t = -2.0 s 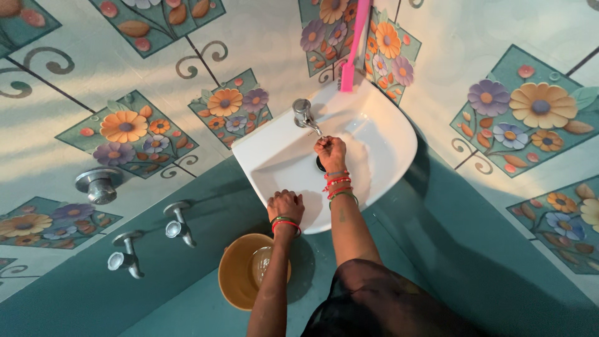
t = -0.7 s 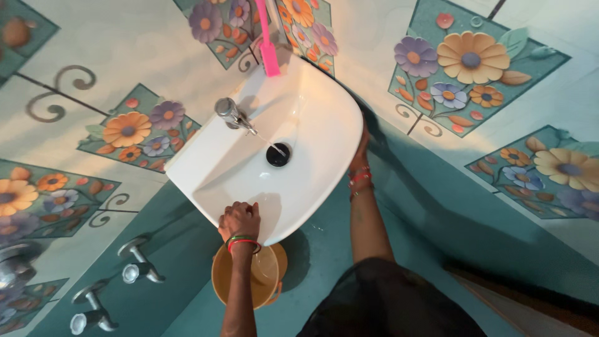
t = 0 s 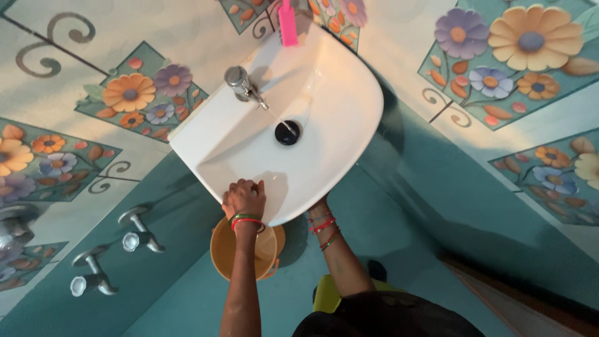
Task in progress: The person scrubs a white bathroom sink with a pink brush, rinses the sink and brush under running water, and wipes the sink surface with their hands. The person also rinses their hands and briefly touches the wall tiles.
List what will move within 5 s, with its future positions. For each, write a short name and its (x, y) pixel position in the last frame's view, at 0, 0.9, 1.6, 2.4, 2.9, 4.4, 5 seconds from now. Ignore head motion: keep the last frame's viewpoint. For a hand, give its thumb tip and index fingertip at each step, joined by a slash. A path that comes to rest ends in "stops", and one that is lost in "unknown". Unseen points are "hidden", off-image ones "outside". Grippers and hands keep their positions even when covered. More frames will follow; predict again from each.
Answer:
left hand: (261, 183)/(256, 193) (309, 193)/(311, 186) (247, 261)/(252, 255) (196, 136)/(199, 126) (195, 136)/(197, 118) (254, 174)/(270, 159) (219, 197)/(224, 173)
right hand: (325, 171)/(304, 165) (305, 232)/(308, 226) (296, 47)/(294, 42) (224, 177)/(231, 167) (262, 165)/(267, 164) (284, 60)/(280, 62) (245, 207)/(244, 207)

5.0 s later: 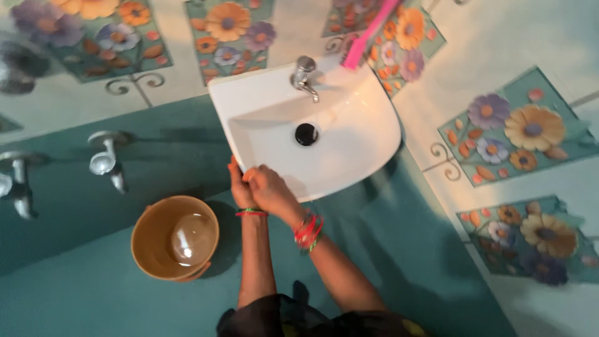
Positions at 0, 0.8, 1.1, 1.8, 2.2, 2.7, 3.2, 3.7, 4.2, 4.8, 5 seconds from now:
left hand: (230, 165)/(242, 149) (249, 177)/(258, 164) (190, 133)/(213, 119) (283, 151)/(282, 147) (280, 156)/(277, 155) (274, 157)/(271, 158) (280, 154)/(277, 154) (284, 153)/(280, 154) (281, 149)/(279, 150) (280, 152)/(278, 154) (279, 155)/(278, 159)
right hand: (252, 182)/(249, 182) (350, 153)/(348, 148) (316, 111)/(309, 112) (395, 150)/(391, 151) (346, 171)/(363, 174) (362, 149)/(351, 141) (284, 176)/(274, 166) (311, 178)/(298, 165) (386, 114)/(381, 115) (300, 104)/(298, 106) (304, 103)/(303, 104)

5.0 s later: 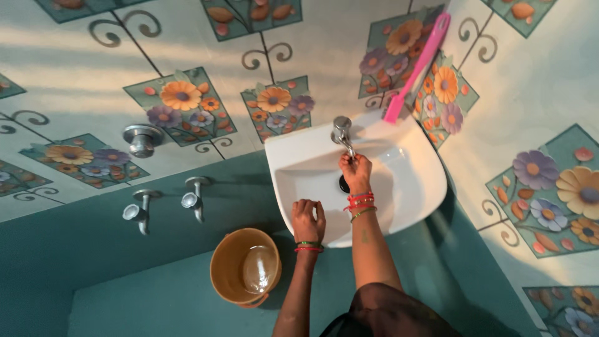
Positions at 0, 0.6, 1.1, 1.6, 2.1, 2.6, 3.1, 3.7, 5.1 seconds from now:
left hand: (318, 203)/(316, 206) (272, 179)/(282, 168) (284, 180)/(277, 168) (260, 158)/(262, 145) (290, 202)/(306, 185) (307, 222)/(321, 205) (326, 165)/(315, 152) (341, 163)/(333, 159) (298, 180)/(317, 175)
right hand: (354, 151)/(352, 152) (292, 186)/(287, 185) (354, 209)/(352, 208) (355, 213)/(355, 219) (353, 212)/(352, 220) (352, 213)/(351, 213) (330, 153)/(327, 156) (347, 116)/(341, 118) (310, 192)/(305, 188)

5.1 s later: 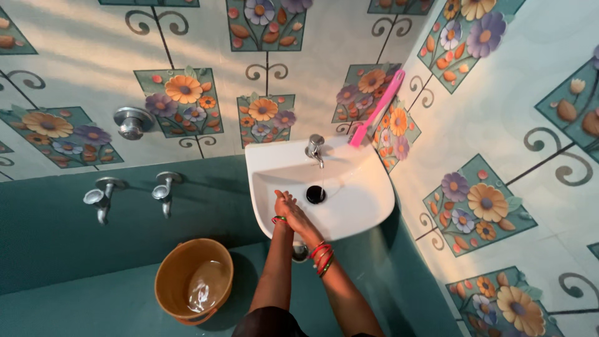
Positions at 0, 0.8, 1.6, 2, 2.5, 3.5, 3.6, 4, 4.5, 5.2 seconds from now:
left hand: (275, 190)/(293, 189) (291, 210)/(285, 210) stops
right hand: (285, 201)/(280, 198) (322, 163)/(318, 165) (323, 169)/(321, 171) (327, 171)/(325, 171) (326, 171)/(326, 172) (328, 169)/(327, 170) (330, 170)/(330, 171) (323, 172)/(320, 173) (327, 178)/(325, 181) (324, 189)/(328, 195)

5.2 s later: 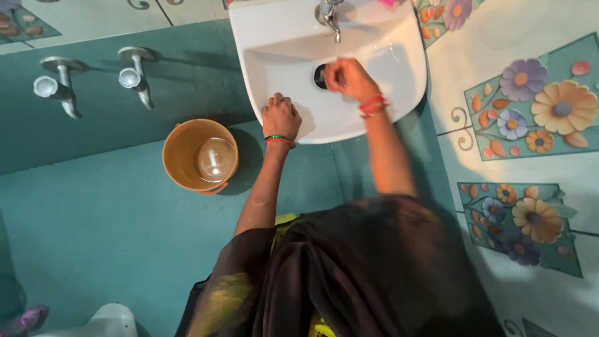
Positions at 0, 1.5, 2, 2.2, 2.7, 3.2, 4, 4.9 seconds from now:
left hand: (291, 108)/(289, 109) (290, 108)/(288, 110) (292, 109)/(288, 110) (292, 108)/(290, 109) (291, 85)/(310, 84) (344, 110)/(338, 107) (308, 120)/(297, 118) (304, 120)/(295, 118)
right hand: (335, 77)/(339, 85) (325, 35)/(323, 37) (341, 36)/(337, 36) (347, 42)/(345, 42) (312, 90)/(309, 92) (391, 89)/(385, 86) (341, 47)/(338, 49) (413, 33)/(408, 32)

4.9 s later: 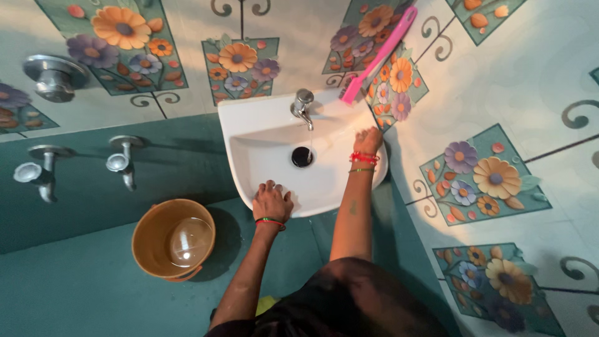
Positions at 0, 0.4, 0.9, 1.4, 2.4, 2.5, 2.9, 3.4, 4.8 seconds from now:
left hand: (288, 194)/(279, 192) (287, 194)/(280, 193) (287, 194)/(280, 192) (289, 194)/(281, 192) (287, 197)/(281, 195) (287, 197)/(281, 196) (286, 192)/(279, 188) (277, 180)/(271, 166) (279, 181)/(276, 179)
right hand: (371, 122)/(367, 121) (323, 140)/(322, 141) (302, 127)/(297, 128) (312, 123)/(307, 123) (316, 123)/(313, 125) (316, 122)/(313, 123) (314, 124)/(310, 124) (308, 207)/(303, 202) (311, 132)/(309, 132)

